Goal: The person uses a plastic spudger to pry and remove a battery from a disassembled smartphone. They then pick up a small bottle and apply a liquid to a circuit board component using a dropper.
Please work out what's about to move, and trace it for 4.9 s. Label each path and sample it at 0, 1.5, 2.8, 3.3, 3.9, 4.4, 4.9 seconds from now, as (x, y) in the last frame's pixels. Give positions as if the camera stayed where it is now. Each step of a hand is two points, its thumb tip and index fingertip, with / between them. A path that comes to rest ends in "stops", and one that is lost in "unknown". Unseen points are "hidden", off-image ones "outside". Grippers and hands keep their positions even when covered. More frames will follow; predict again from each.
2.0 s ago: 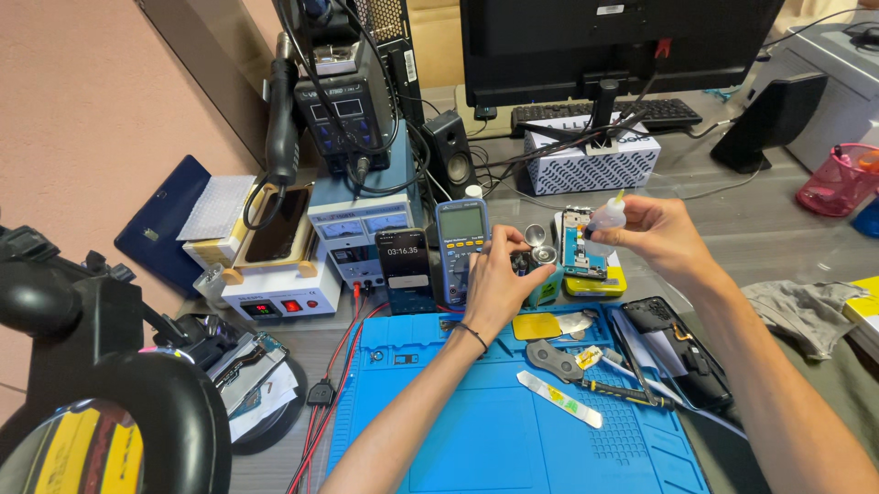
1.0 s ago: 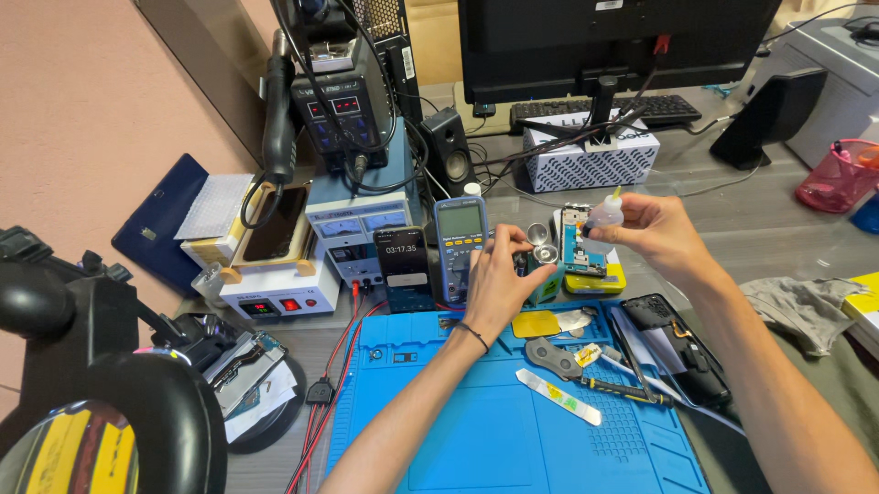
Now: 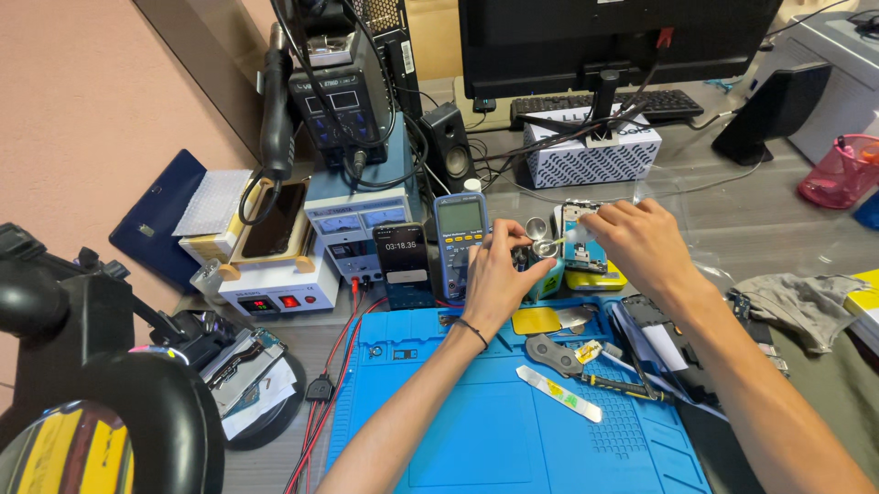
right hand: (600, 231)/(591, 227) (611, 213)/(595, 214) stops

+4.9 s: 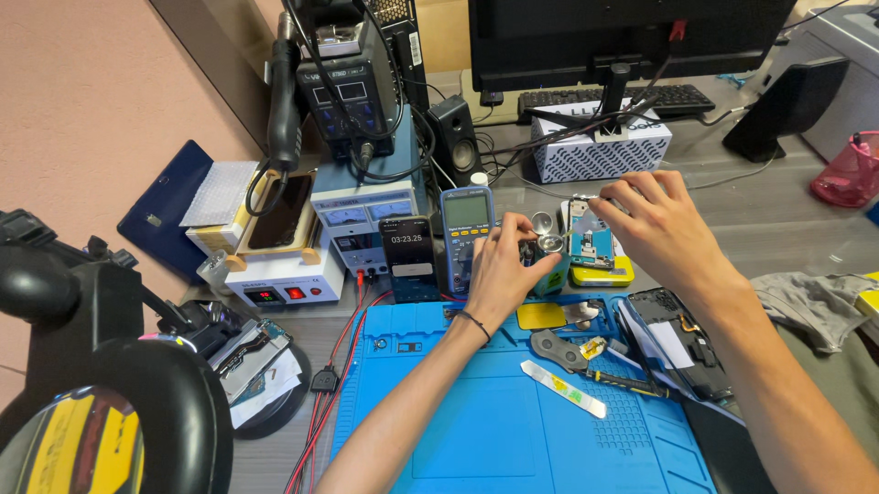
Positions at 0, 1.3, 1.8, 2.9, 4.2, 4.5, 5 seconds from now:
left hand: (557, 258)/(528, 234) (556, 259)/(533, 222) (556, 258)/(539, 215) stops

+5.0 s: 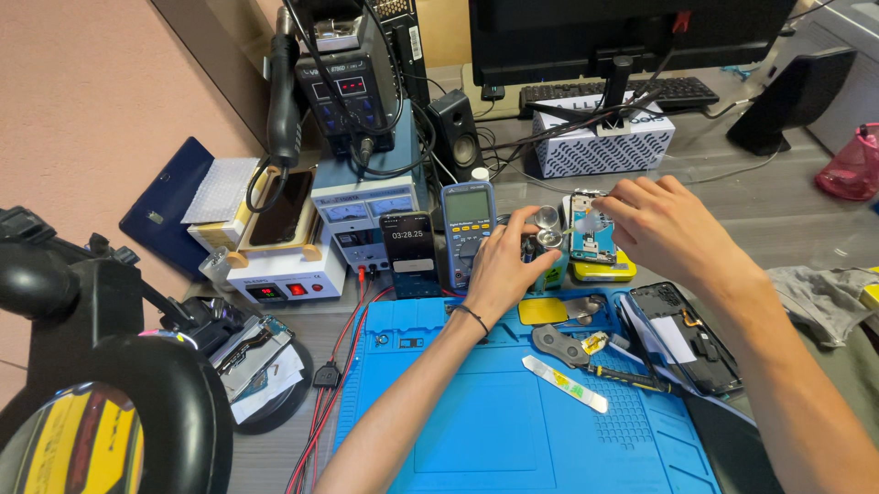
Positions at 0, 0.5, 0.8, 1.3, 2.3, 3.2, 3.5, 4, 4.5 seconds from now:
right hand: (622, 219)/(600, 209) (617, 245)/(595, 220) (603, 250)/(595, 220) (594, 230)/(596, 232) (590, 234)/(595, 230) (589, 237)/(596, 230) (589, 238)/(597, 232) (588, 239)/(602, 238) (587, 240)/(603, 238)

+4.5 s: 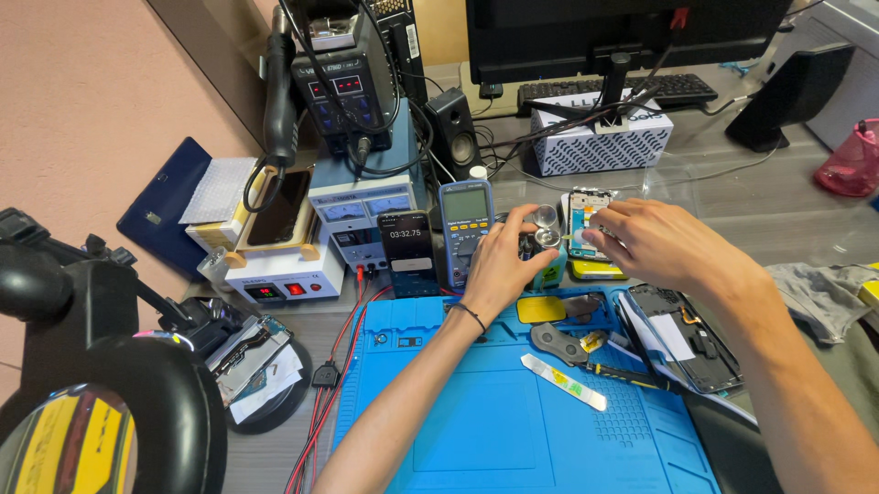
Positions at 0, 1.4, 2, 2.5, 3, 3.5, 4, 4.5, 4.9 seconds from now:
small translucent squeeze bottle with needle tip: (588, 239) (588, 239) (589, 240) (588, 240) (588, 239) (587, 240) (593, 243) (597, 263) (599, 269)
left hand: (554, 253)/(539, 209) (555, 253)/(539, 209) (555, 253)/(540, 210) (555, 254)/(540, 210) (555, 254)/(540, 209) (555, 254)/(540, 210) (557, 254)/(539, 207) (558, 271)/(528, 192) (527, 280)/(512, 212)
right hand: (585, 238)/(601, 236) (587, 238)/(609, 245) (587, 240)/(608, 244) (584, 240)/(611, 243) (583, 240)/(611, 243) (582, 241)/(609, 244) (589, 252)/(601, 249) (610, 273)/(582, 252) (599, 288)/(583, 256)

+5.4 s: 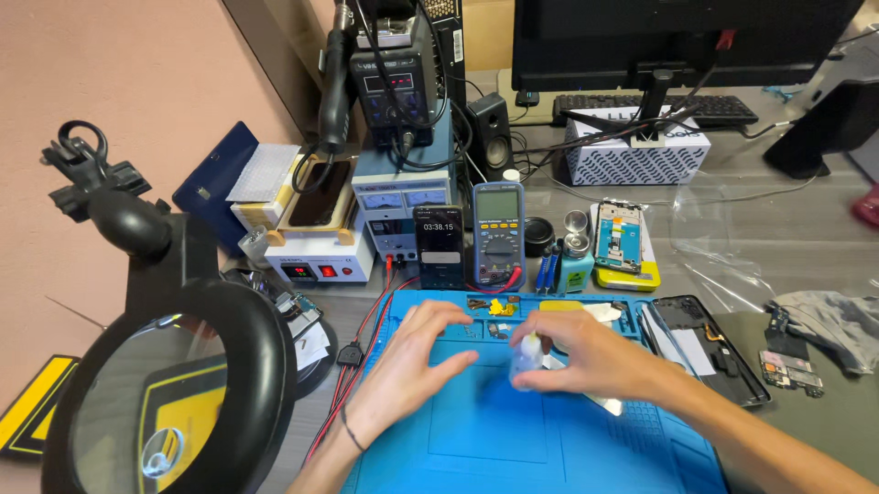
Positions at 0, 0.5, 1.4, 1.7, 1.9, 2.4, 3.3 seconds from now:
small translucent squeeze bottle with needle tip: (526, 361) (516, 387) stops
green-labelled bottle with white cap: (511, 177) (511, 177) (524, 176) (587, 152) (621, 228) (691, 374) (685, 394)
smartphone with black screen and exposed battery: (319, 193) (319, 193) (319, 193) (319, 193) (314, 189) (296, 244) (438, 441)
left hand: (474, 358)/(472, 328) (451, 376)/(447, 362) (426, 358)/(426, 359) (325, 221)/(304, 208) (329, 204)/(295, 187) (289, 253)/(271, 253) (422, 400)/(426, 441)
right hand: (515, 384)/(514, 357) (574, 336)/(534, 290) (530, 174)/(531, 160) (587, 140)/(601, 127) (624, 218)/(630, 192) (697, 383)/(702, 340) (693, 398)/(701, 362)

